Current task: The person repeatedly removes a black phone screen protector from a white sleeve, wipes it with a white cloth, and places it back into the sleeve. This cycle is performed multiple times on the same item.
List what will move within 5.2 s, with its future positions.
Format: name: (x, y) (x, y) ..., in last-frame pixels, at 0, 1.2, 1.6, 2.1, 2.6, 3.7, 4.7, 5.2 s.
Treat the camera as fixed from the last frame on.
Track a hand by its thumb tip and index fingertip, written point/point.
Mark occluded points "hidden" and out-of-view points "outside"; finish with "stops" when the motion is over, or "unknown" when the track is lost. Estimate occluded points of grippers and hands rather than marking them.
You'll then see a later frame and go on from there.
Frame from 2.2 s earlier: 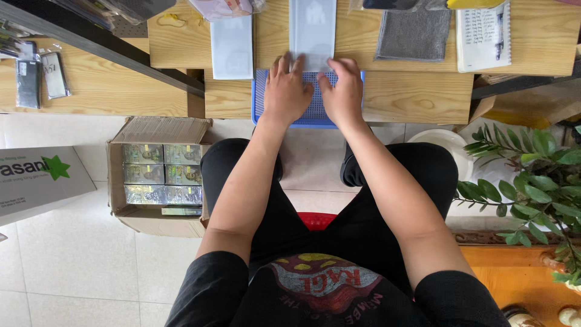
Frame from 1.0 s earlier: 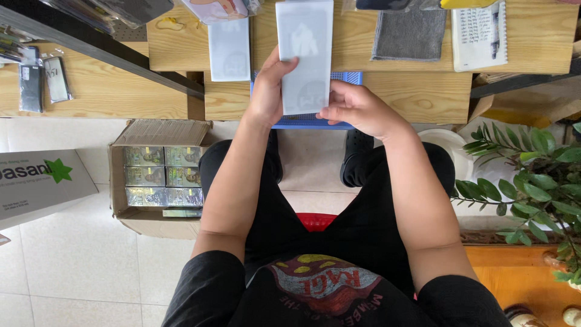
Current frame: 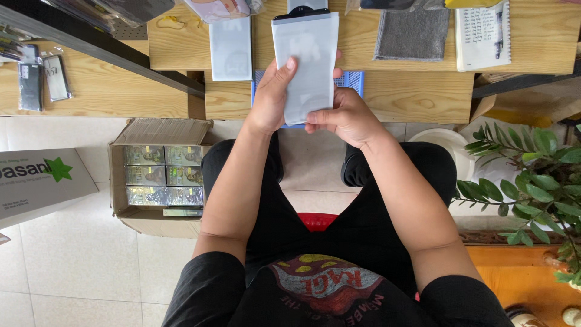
white translucent sleeve: (306, 68) (350, 125) (354, 138) (338, 129) (334, 159) (319, 136) (286, 120) (296, 122)
black screen protector with gorilla print: (303, 12) (383, 76) (420, 70) (382, 92) (353, 107) (321, 76) (289, 57) (295, 58)
left hand: (296, 59)/(324, 48) (346, 109)/(367, 105) (349, 125)/(380, 125) (341, 94)/(381, 101) (333, 84)/(377, 94) (298, 55)/(334, 52) (259, 39)/(307, 37) (268, 41)/(300, 35)
right hand: (307, 117)/(304, 105) (410, 55)/(382, 38) (494, 33)/(443, 22) (456, 31)/(395, 38) (401, 50)/(351, 57) (342, 85)/(322, 38) (310, 148)/(283, 113) (302, 138)/(282, 94)

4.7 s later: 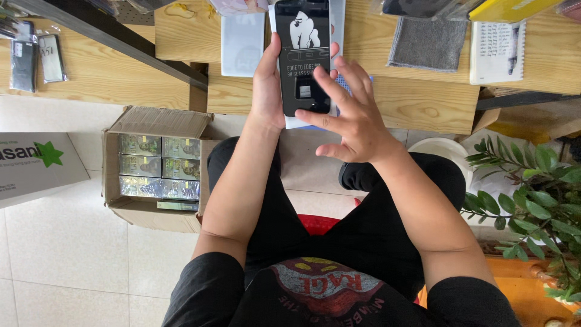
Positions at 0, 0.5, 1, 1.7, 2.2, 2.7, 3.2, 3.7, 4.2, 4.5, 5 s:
white translucent sleeve: (295, 122) (305, 124) (305, 120) (318, 133) (320, 132) (321, 140) (323, 141) (327, 132) (330, 141) stops
black screen protector with gorilla print: (304, 56) (310, 59) (296, 56) (327, 71) (331, 68) (338, 81) (343, 87) (350, 83) (345, 86) (342, 83) (347, 86)
left hand: (274, 35)/(325, 37) (284, 38)/(318, 34) (265, 35)/(314, 19) (303, 52)/(340, 59) (309, 56)/(339, 55) (320, 66)/(350, 84) (320, 69)/(352, 61) (336, 81)/(352, 54) (329, 82)/(357, 72) (319, 71)/(351, 62) (328, 75)/(358, 80)
right hand: (320, 154)/(294, 114) (311, 142)/(293, 94) (327, 130)/(310, 86) (340, 107)/(328, 56) (345, 102)/(364, 41) (352, 98)/(351, 40) (344, 108)/(339, 48) (348, 109)/(351, 46) (382, 81)/(389, 25) (359, 103)/(362, 43) (362, 93)/(357, 37)

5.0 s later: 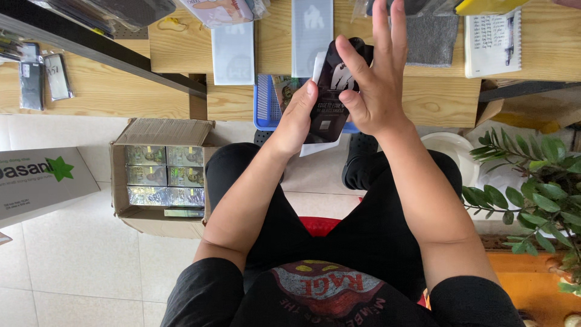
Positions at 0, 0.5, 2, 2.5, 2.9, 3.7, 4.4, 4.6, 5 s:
white translucent sleeve: (319, 147) (318, 149) (308, 107) (312, 110) (311, 110) (309, 100) (319, 126) (308, 119) (300, 113)
black screen protector with gorilla print: (335, 91) (324, 86) (294, 50) (297, 53) (299, 54) (296, 60) (313, 76) (309, 72) (298, 69)
left hand: (314, 81)/(346, 84) (295, 68)/(345, 81) (264, 31)/(310, 12) (267, 37)/(322, 30) (271, 37)/(318, 25) (266, 38)/(314, 44) (290, 47)/(321, 59) (283, 46)/(324, 65) (273, 43)/(316, 49)
right hand: (349, 98)/(340, 42) (364, 87)/(362, 25) (347, 131)/(319, 100) (345, 118)/(327, 89) (340, 122)/(323, 89) (338, 127)/(323, 90) (317, 145)/(293, 106) (326, 142)/(297, 107) (335, 147)/(311, 110)

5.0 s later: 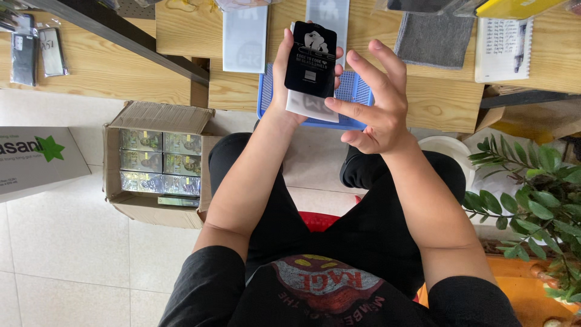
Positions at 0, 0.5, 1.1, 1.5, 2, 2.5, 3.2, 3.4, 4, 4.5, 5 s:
white translucent sleeve: (310, 105) (325, 126) (329, 93) (340, 111) (349, 105) (350, 93) (352, 85) (342, 71) (312, 64) (319, 64) (321, 66)
black screen protector with gorilla print: (311, 60) (324, 65) (338, 78) (355, 98) (358, 105) (364, 88) (371, 85) (383, 80) (395, 75) stops
left hand: (288, 31)/(332, 40) (305, 36)/(315, 13) (321, 61)/(338, 19) (344, 85)/(360, 36) (368, 110)/(366, 50) (371, 111)/(351, 33) (370, 107)/(354, 31) (355, 87)/(338, 21) (310, 61)/outside (315, 61)/(302, 3) (317, 62)/(309, 7)
right hand: (350, 140)/(325, 102) (335, 150)/(306, 109) (362, 136)/(322, 102) (382, 112)/(343, 75) (394, 100)/(369, 49) (392, 94)/(376, 37) (375, 84)/(366, 37) (408, 68)/(378, 30) (446, 52)/(389, 23) (447, 44)/(388, 25) (447, 48)/(390, 30)

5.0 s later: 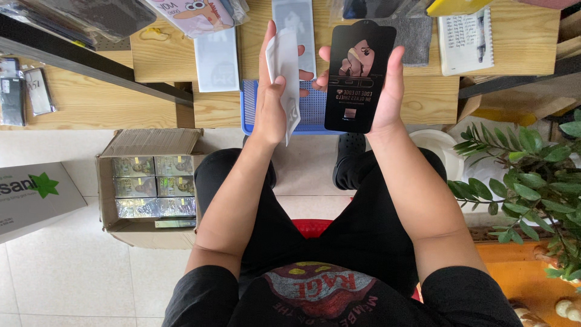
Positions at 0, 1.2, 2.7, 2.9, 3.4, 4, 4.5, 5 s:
black screen protector with gorilla print: (359, 77) (343, 76) (344, 81) (345, 82) (345, 83) (344, 82) stops
left hand: (281, 77)/(269, 27) (287, 72)/(271, 30) (305, 75)/(281, 34) (306, 77)/(281, 34) (307, 80)/(285, 35) (305, 78)/(286, 35) stops
right hand: (401, 50)/(346, 40) (376, 38)/(320, 42) (384, 53)/(316, 52) (385, 53)/(314, 58) (387, 55)/(322, 53) (385, 54)/(321, 51) (385, 52)/(323, 55) (380, 48)/(324, 44)

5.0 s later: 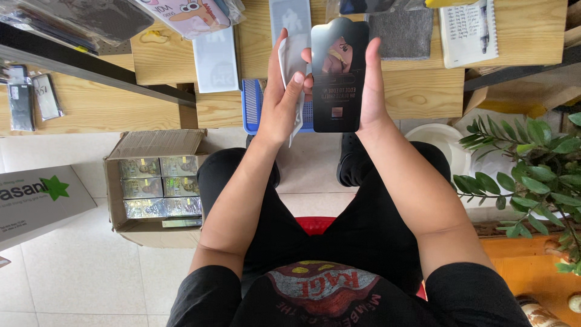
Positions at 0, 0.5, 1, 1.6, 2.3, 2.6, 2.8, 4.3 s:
white translucent sleeve: (292, 75) (291, 74) (298, 74) (300, 127) (302, 140) (303, 141) (303, 141) (301, 100)
black screen protector with gorilla print: (339, 76) (338, 74) (330, 74) (313, 70) (310, 77) (310, 78) (312, 80) (350, 90)
left hand: (300, 72)/(284, 33) (299, 69)/(285, 31) (317, 80)/(290, 36) (294, 77)/(328, 70) (280, 80)/(326, 70) (280, 82)/(327, 71) (281, 85)/(329, 72) (301, 72)/(296, 92)
right hand: (377, 42)/(321, 40) (378, 40)/(323, 43) (345, 59)/(342, 15) (367, 45)/(353, 15) (362, 49)/(327, 50) (360, 46)/(322, 56) (360, 45)/(325, 64) (349, 59)/(329, 32)

